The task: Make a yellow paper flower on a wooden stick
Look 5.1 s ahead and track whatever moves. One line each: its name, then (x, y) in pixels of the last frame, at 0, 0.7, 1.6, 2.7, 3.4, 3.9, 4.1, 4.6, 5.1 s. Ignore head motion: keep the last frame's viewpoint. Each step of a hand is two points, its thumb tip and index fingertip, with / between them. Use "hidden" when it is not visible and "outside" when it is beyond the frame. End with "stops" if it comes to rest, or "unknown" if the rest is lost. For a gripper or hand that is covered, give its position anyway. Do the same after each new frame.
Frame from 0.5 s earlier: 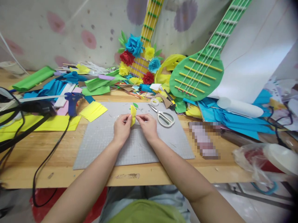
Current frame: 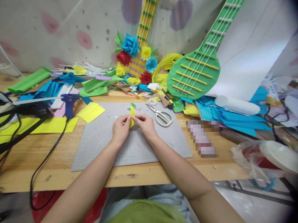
yellow paper flower: (132, 116) (134, 116) (132, 116) (134, 115) (136, 110) (136, 113) stops
left hand: (131, 117)/(133, 117) (135, 120)/(133, 115) (133, 123)/(129, 109) (136, 116)/(133, 111) (136, 111)/(134, 107) (135, 115)/(137, 111) stops
right hand: (133, 117)/(134, 118) (135, 117)/(135, 118) (135, 121)/(133, 119) (137, 114)/(134, 112) (139, 109)/(135, 108) (136, 115)/(137, 111) (136, 114)/(137, 111) (137, 113)/(136, 112) (139, 114)/(137, 112)

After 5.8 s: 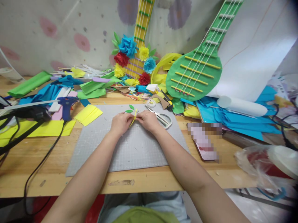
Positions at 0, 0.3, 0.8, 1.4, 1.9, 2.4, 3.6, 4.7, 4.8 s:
yellow paper flower: (134, 118) (134, 118) (134, 117) (134, 117) (135, 118) (132, 114) (108, 101) (137, 113) (136, 113)
green paper leaf: (132, 107) (132, 107) (132, 107) (132, 107) (132, 107) (132, 107) (121, 96) (117, 98) (117, 98)
green paper leaf: (129, 111) (129, 111) (129, 111) (129, 111) (129, 111) (129, 111) (120, 98) (113, 101) (113, 101)
left hand: (133, 118)/(135, 118) (132, 118)/(133, 118) (130, 118)/(130, 118) (132, 120)/(132, 117) (132, 119)/(132, 119) (128, 115)/(128, 116) (108, 104)/(111, 106) (133, 116)/(136, 116) (132, 115)/(135, 115)
right hand: (136, 118)/(135, 119) (136, 119)/(135, 119) (137, 118)/(136, 118) (138, 118)/(135, 118) (136, 119)/(135, 119) (138, 118)/(136, 115) (126, 104)/(125, 103) (145, 118)/(146, 110) (143, 118)/(145, 110)

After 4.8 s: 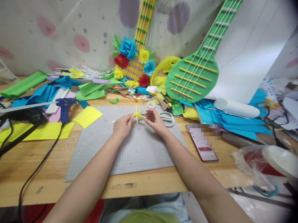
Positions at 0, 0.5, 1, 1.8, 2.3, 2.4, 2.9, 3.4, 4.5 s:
yellow paper flower: (137, 115) (141, 119) (138, 121) (136, 121) (136, 121) (136, 121) (136, 121) (136, 121) (138, 120)
wooden stick: hidden hidden hidden hidden hidden hidden hidden (116, 93) (157, 126)
left hand: (133, 117)/(135, 116) (138, 124)/(141, 120) (133, 118)/(133, 118) (123, 114)/(125, 112) (124, 114)/(126, 112) (123, 114)/(125, 112) (120, 112)/(123, 111) (120, 113)/(122, 111) (140, 133)/(141, 128)
right hand: (144, 120)/(146, 112) (144, 121)/(145, 120) (144, 118)/(144, 120) (142, 95)/(141, 95) (131, 80)/(127, 78) (127, 91)/(125, 90) (128, 90)/(130, 89) (125, 87)/(125, 86) (148, 119)/(143, 115)

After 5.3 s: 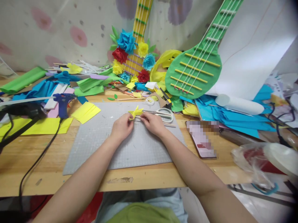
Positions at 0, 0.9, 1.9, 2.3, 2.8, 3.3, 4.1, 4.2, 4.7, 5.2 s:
left hand: (132, 122)/(133, 119) (133, 123)/(137, 116) (131, 124)/(135, 111) (128, 118)/(126, 108) (134, 123)/(139, 115) (134, 125)/(137, 121) (132, 124)/(135, 119) stops
right hand: (142, 119)/(140, 118) (141, 119)/(136, 118) (139, 120)/(139, 121) (137, 122)/(137, 123) (138, 120)/(138, 121) (137, 123)/(139, 124) (136, 124)/(136, 122) (137, 123)/(136, 122) (139, 121)/(136, 123) (141, 120)/(138, 122)

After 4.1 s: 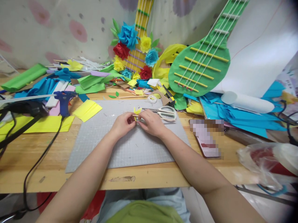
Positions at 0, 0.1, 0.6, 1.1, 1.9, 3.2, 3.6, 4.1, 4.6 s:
left hand: (134, 122)/(137, 118) (135, 123)/(138, 117) (136, 122)/(138, 118) (134, 121)/(139, 116) (134, 119)/(139, 115) (136, 116)/(140, 114) (136, 116)/(140, 114) (136, 116)/(140, 114) (135, 118)/(139, 116)
right hand: (139, 122)/(138, 121) (139, 122)/(138, 120) (141, 119)/(139, 121) (143, 119)/(140, 120) (142, 118)/(139, 119) (143, 116)/(142, 116) stops

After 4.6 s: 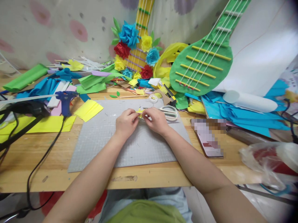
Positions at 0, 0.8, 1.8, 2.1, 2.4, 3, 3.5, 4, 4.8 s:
yellow paper flower: (140, 114) (140, 114) (139, 116) (139, 116) (139, 117) (139, 115) (137, 116) (138, 117) (136, 121)
left hand: (136, 117)/(140, 116) (138, 119)/(136, 109) (137, 121)/(138, 119) (138, 121)/(138, 120) (137, 121)/(139, 118) (138, 120)/(139, 120) (138, 121)/(135, 121) stops
right hand: (145, 117)/(142, 117) (142, 119)/(142, 117) (141, 118)/(143, 120) (141, 119)/(142, 120) (141, 119)/(142, 121) (142, 119)/(143, 115) (141, 121)/(139, 121) stops

